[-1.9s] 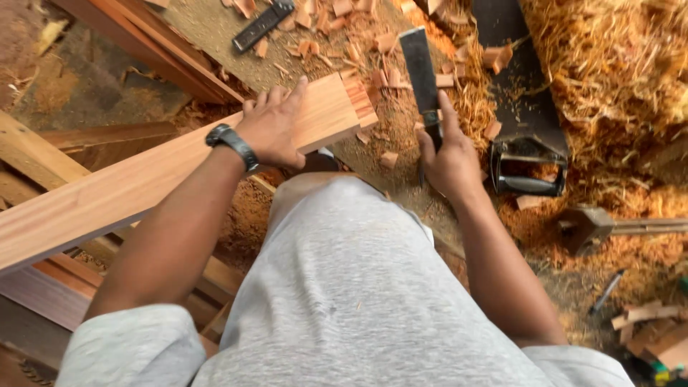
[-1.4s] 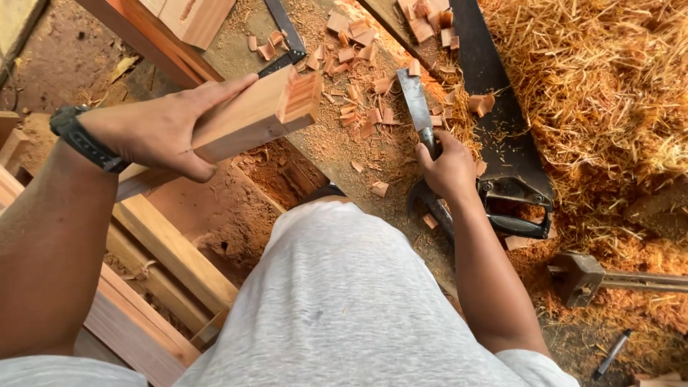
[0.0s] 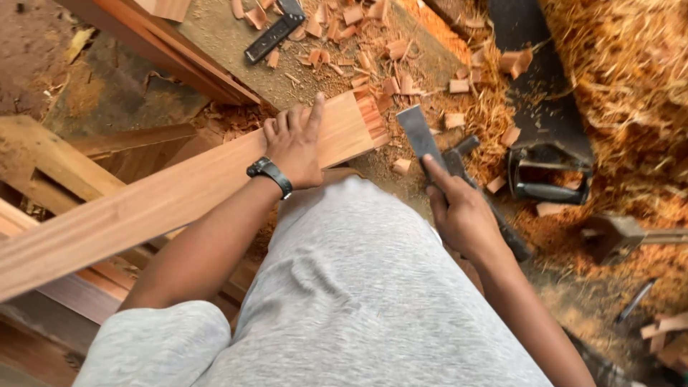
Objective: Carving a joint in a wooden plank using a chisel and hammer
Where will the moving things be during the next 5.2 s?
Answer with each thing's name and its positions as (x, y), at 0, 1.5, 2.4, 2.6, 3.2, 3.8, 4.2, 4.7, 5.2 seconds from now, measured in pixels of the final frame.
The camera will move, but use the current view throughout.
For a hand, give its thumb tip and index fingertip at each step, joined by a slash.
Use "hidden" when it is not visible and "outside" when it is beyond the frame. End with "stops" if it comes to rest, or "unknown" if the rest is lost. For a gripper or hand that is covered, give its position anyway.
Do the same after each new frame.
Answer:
long wooden plank with tenon: (177, 196) (182, 182) (173, 185) (173, 184) (171, 185) (169, 183) (169, 187) (172, 181) (176, 181)
wide chisel: (432, 167) (396, 166) (392, 169) (392, 163) (386, 147) (389, 152) (389, 130) (398, 175) (397, 174)
right hand: (432, 192)/(428, 156) (393, 186)/(386, 162) (390, 182)/(383, 157) (389, 183)/(384, 159) (385, 167)/(376, 147) (387, 171)/(379, 151) (384, 152)/(380, 125) (396, 200)/(391, 174) (394, 193)/(390, 172)

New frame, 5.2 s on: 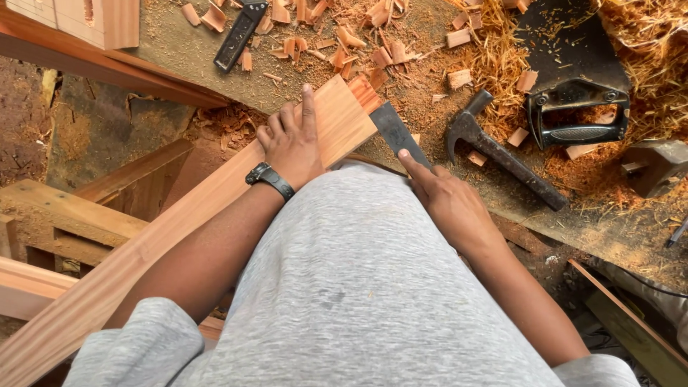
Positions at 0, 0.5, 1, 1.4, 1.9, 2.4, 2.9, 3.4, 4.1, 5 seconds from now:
long wooden plank with tenon: (188, 218) (195, 211) (185, 219) (184, 221) (187, 244) (182, 241) (204, 230) (218, 237) (321, 142) (321, 142)
wide chisel: (412, 158) (411, 156) (408, 152) (405, 148) (464, 88) (467, 132) (469, 110) (471, 114) (487, 129) (446, 167)
claw hammer: (502, 156) (502, 156) (502, 156) (502, 156) (502, 156) (502, 156) (502, 156) (502, 156) hidden (488, 159)
left hand: (321, 168)/(304, 90) (326, 174)/(305, 88) (331, 173)/(307, 85) (326, 174)/(306, 85) (339, 169)/(305, 91) (317, 142)/(297, 126) (311, 151)/(282, 144) (326, 162)/(301, 159) (464, 149)/(508, 121) (466, 184)/(460, 171)
right hand: (413, 180)/(403, 156) (414, 183)/(401, 157) (413, 178)/(396, 147) (407, 172)/(392, 141) (450, 109)/(473, 63) (454, 151)/(472, 108) (468, 136)/(480, 91) (466, 136)/(475, 89) (501, 170)/(492, 117) (499, 203)/(505, 194)

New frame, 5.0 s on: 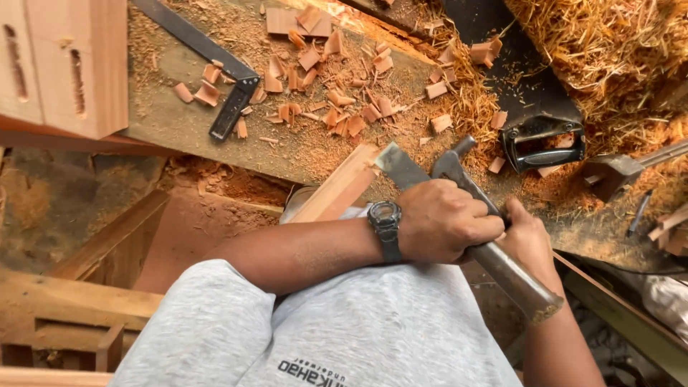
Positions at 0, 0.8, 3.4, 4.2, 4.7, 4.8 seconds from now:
wide chisel: (464, 229) (457, 222) (454, 217) (451, 204) (434, 162) (394, 108)
claw hammer: (478, 193) (584, 328) hidden hidden (551, 290) (579, 287)
left hand: (485, 243)/(479, 233) (474, 228)/(469, 222) (471, 230)/(466, 216) (464, 213)/(459, 195) (450, 148)/(455, 148) (403, 102)/(404, 108)
right hand: (496, 233)/(500, 225) (510, 308)/(513, 333) unknown

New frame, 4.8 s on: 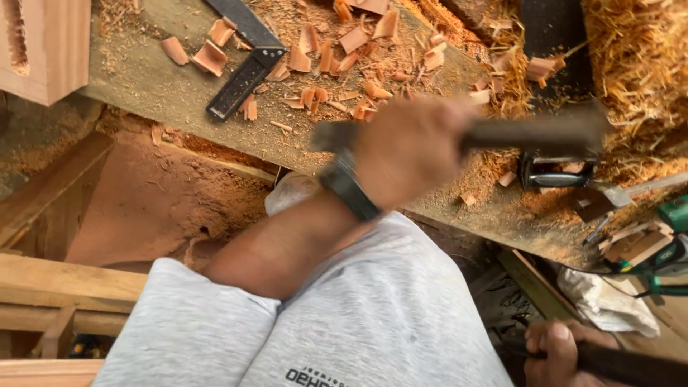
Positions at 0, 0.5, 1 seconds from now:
wide chisel: (457, 134) (392, 86) (496, 180)
claw hammer: (623, 365) (604, 347) (652, 287)
left hand: (471, 132)/(468, 137) (430, 115)/(400, 86) (552, 193)/(545, 181)
right hand: (560, 321)/(553, 345) (538, 313)/(539, 328) (583, 288)/(641, 283)

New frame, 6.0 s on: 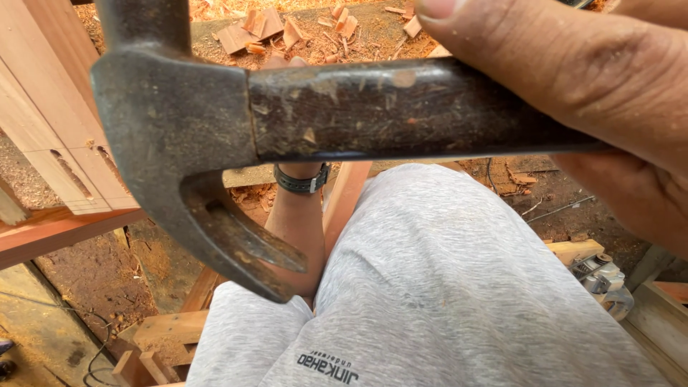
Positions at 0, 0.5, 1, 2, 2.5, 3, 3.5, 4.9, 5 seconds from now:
long wooden plank with tenon: (342, 204) (342, 204) (342, 204) (342, 204) (342, 204) (342, 204) (322, 253) (285, 296) (284, 292)
wide chisel: hidden (281, 113) (184, 130) (265, 103) (433, 112) (466, 74) (526, 91) (422, 161) (420, 160)
claw hammer: hidden hidden (485, 37) (479, 138) stops
left hand: (298, 107)/(296, 115) (304, 87)/(285, 69) (161, 111)/(196, 116) (283, 63)/(287, 78) (429, 95)/(435, 75) (437, 107)/(441, 80) (353, 216)/(334, 151) (341, 192)/(296, 147) (340, 191)/(297, 146)

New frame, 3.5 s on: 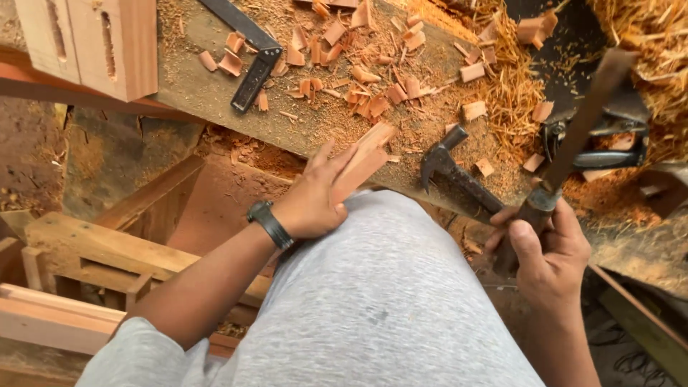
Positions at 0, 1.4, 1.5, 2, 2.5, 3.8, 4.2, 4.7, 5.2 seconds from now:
long wooden plank with tenon: (290, 231) (232, 256) (233, 251) (234, 248) (230, 245) (239, 229) (242, 222) (244, 228) (246, 240)
wide chisel: (554, 177) (431, 192) (431, 190) (473, 182) (467, 180) (429, 182) (429, 152) (436, 179) (442, 186)
left hand: (342, 211)/(353, 142) (335, 182)/(317, 119) (335, 181)/(318, 119) (342, 199)/(318, 117) (343, 183)/(339, 128) (345, 175)/(340, 127) (338, 170)/(338, 125) (344, 172)/(341, 127) (347, 170)/(344, 134)
right hand: (514, 223)/(523, 196) (459, 237)/(452, 198) (459, 234)/(451, 197) (514, 226)/(501, 173) (471, 229)/(482, 166) (440, 226)/(423, 184) (433, 182)/(425, 143) (448, 225)/(435, 180) (453, 236)/(434, 188)

